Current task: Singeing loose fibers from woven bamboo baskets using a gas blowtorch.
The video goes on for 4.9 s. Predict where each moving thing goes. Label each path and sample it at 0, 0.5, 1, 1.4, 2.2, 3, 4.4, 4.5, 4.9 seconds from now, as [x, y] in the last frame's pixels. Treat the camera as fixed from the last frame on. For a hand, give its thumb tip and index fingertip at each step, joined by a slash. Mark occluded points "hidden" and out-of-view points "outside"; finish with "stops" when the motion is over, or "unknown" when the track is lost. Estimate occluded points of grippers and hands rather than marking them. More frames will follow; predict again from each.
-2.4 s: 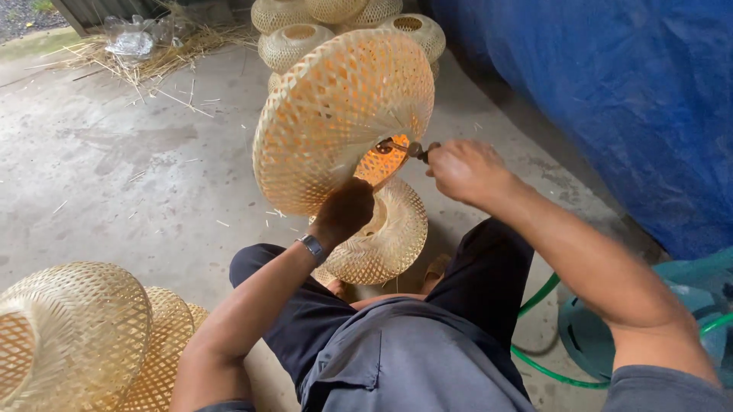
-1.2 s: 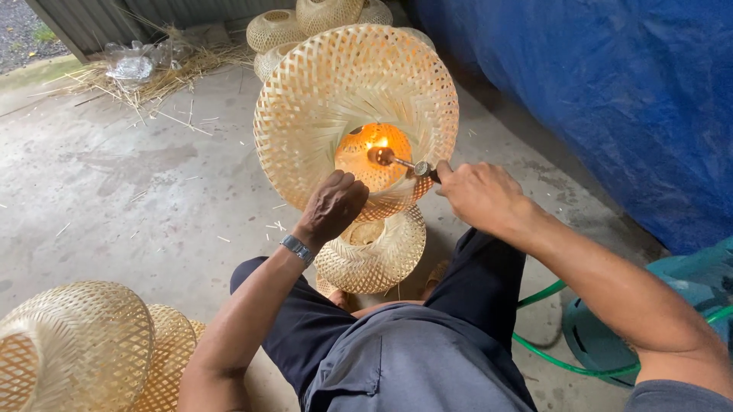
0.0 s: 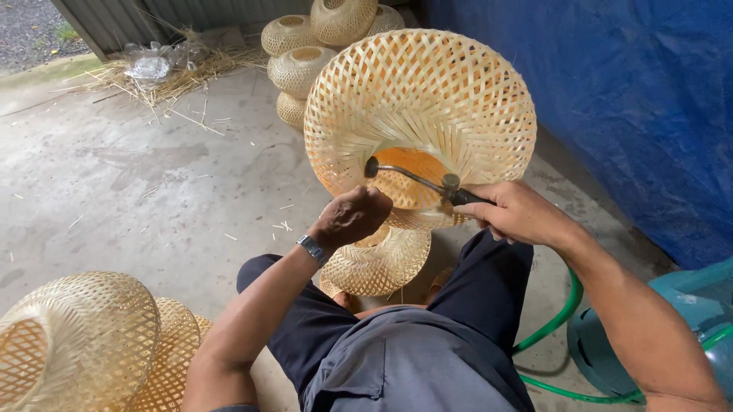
woven bamboo basket: [419, 128] [425, 141] [417, 146] [403, 157] [364, 200] [335, 168] [335, 146] [336, 143] [365, 132]
gas blowtorch with green hose: [443, 190] [447, 183] [454, 177] [447, 179] [430, 185] [405, 179] [399, 158] [405, 169] [409, 157]
left hand: [373, 207]/[373, 203] [376, 214]/[376, 213] [392, 226]/[389, 217] [404, 222]/[398, 209] [424, 227]/[409, 197] [406, 217]/[397, 213] [374, 211]/[370, 209] [372, 207]/[369, 204] [363, 205]/[360, 204]
right hand: [464, 212]/[452, 200] [469, 208]/[460, 188] [472, 205]/[463, 187] [467, 206]/[464, 187] [452, 214]/[457, 186] [435, 195]/[434, 183] [428, 166]/[429, 169] [426, 186]/[433, 180] [448, 178]/[443, 160]

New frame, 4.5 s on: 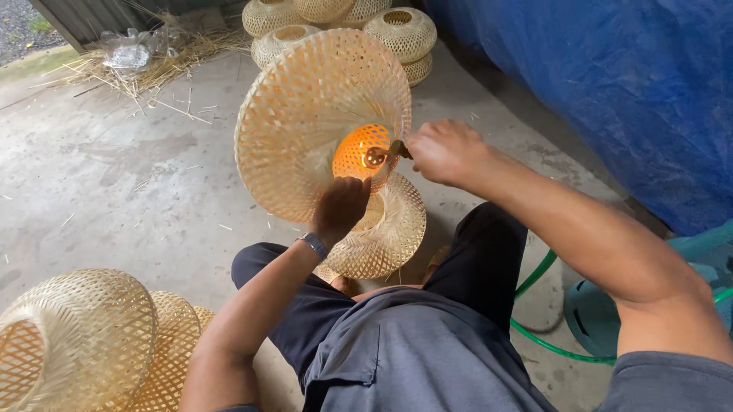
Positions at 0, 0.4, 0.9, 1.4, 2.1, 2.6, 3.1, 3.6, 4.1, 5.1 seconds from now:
woven bamboo basket: [323, 124] [352, 111] [370, 108] [407, 131] [380, 145] [367, 144] [362, 161] [342, 160] [385, 157] [277, 124]
gas blowtorch with green hose: [395, 149] [399, 135] [418, 170] [433, 165] [417, 183] [426, 164] [429, 158] [416, 150] [427, 187] [448, 212]
left hand: [363, 190]/[360, 187] [354, 187]/[351, 187] [350, 190]/[353, 181] [368, 201]/[375, 193] [381, 205]/[382, 200] [389, 206]/[392, 192] [396, 222]/[395, 196] [390, 199]/[386, 195] [381, 231]/[393, 211] [236, 101]/[250, 92]
right hand: [417, 166]/[424, 159] [440, 156]/[434, 138] [444, 177]/[450, 163] [452, 182]/[457, 193] [444, 204]/[452, 193] [447, 191]/[457, 174] [460, 182]/[458, 155] [454, 163]/[450, 142] [449, 208]/[437, 196] [463, 249]/[467, 229]

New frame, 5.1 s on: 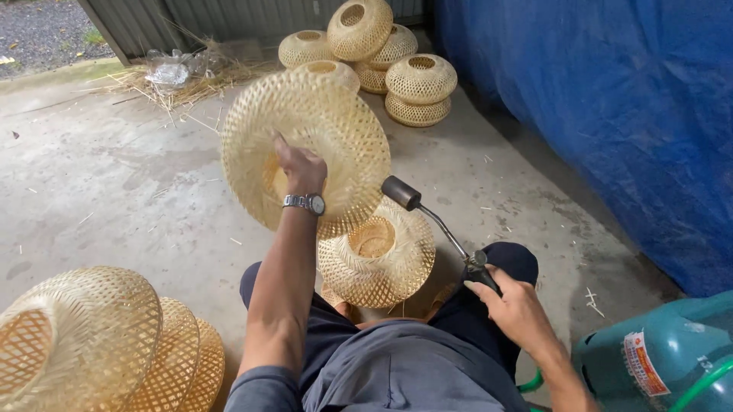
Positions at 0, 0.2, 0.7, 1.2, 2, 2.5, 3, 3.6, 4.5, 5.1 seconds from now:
woven bamboo basket: [306, 153] [310, 162] [311, 141] [309, 119] [288, 115] [284, 111] [284, 122] [281, 120] [282, 124] [280, 128]
gas blowtorch with green hose: [462, 252] [442, 264] [456, 250] [463, 243] [457, 250] [450, 256] [452, 261] stops
left hand: [272, 130]/[285, 123] [272, 138]/[289, 136] [270, 146]/[292, 128] [236, 128]/[267, 107] [245, 139]/[254, 124] [228, 132]/[243, 113] [226, 135]/[232, 117] [227, 138]/[243, 111] [233, 144]/[240, 123] [229, 146]/[240, 126]
right hand: [474, 290]/[479, 271] [457, 293]/[465, 275] [466, 278]/[468, 266] [474, 280]/[479, 261] [467, 290]/[471, 268] [462, 293]/[469, 269] [469, 292]/[480, 269] [464, 290]/[470, 268] [467, 301]/[472, 275] [466, 298]/[474, 275]

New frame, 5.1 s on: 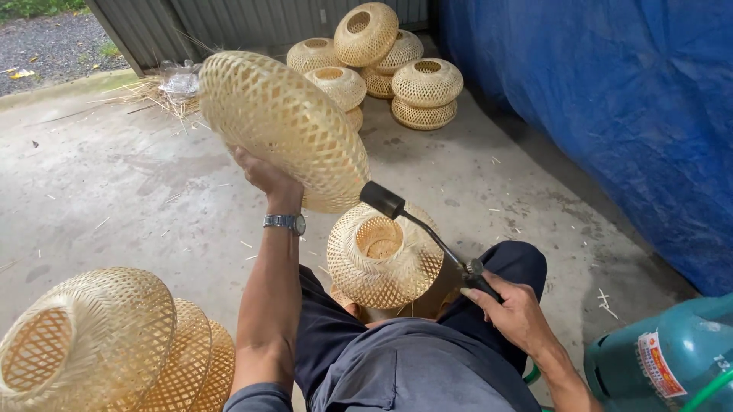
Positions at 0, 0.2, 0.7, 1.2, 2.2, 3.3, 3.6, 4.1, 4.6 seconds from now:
woven bamboo basket: [284, 130] [282, 120] [280, 116] [285, 132] [289, 149] [287, 140] [298, 145] [281, 135] [294, 150]
left hand: [235, 149]/[245, 129] [231, 143]/[243, 119] [227, 140]/[239, 114] [229, 150]/[243, 130] [242, 153]/[254, 139] [233, 156]/[239, 138] [235, 156]/[272, 131] [239, 164]/[247, 143] [237, 164]/[260, 144]

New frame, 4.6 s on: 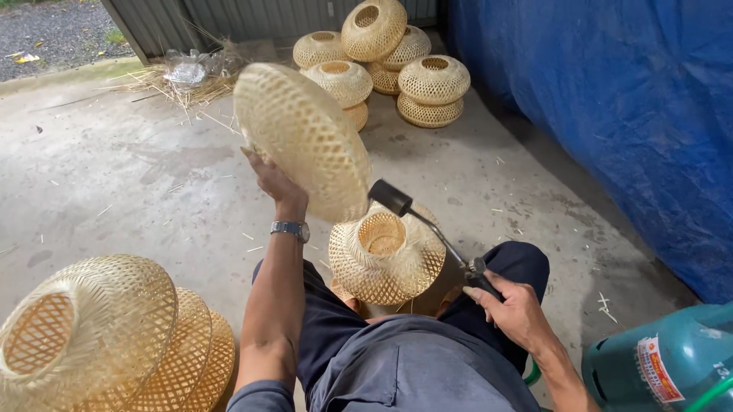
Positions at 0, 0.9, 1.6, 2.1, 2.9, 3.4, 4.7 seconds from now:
woven bamboo basket: [302, 141] [297, 140] [304, 136] [302, 138] [291, 138] [296, 127] [309, 155]
gas blowtorch with green hose: [459, 259] [459, 260] [463, 258] [458, 258] [452, 256] [454, 257] [481, 236]
left hand: [245, 153]/[268, 133] [261, 157]/[269, 142] [255, 155]/[274, 137] [258, 158]/[274, 144] [259, 160]/[270, 147] [255, 150]/[277, 149] [294, 148]/[301, 168]
right hand: [474, 290]/[476, 271] [477, 292]/[481, 272] [476, 295]/[483, 274] [472, 293]/[480, 271] [466, 295]/[478, 269] [469, 294]/[471, 269] [502, 269]/[505, 250]

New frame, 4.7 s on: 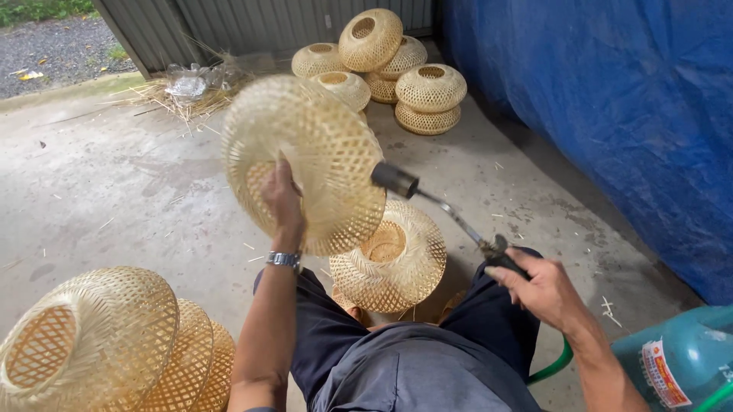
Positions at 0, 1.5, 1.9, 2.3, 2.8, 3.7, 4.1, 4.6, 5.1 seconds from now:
woven bamboo basket: [304, 164] [320, 213] [308, 215] [296, 207] [282, 191] [276, 191] [293, 196] [309, 211] [328, 217]
gas blowtorch with green hose: [476, 238] [502, 153] [499, 148] [504, 158] [501, 184] [492, 237] [479, 188] [487, 167] [464, 183]
left hand: [288, 157]/[296, 177] [261, 200]/[280, 196] [265, 202]/[286, 199] [245, 234]/[266, 229] [237, 288]/[261, 279] [246, 317]/[270, 306] [250, 311]/[276, 300] [271, 242]/[294, 233] [268, 234]/[291, 231]
right hand: [497, 271]/[500, 252] [531, 177]/[530, 163] [528, 168]/[536, 151] [534, 174]/[536, 168] [533, 203]/[537, 185] [524, 262]/[527, 244] [508, 216]/[513, 195] [512, 193]/[519, 176] [500, 210]/[498, 186]

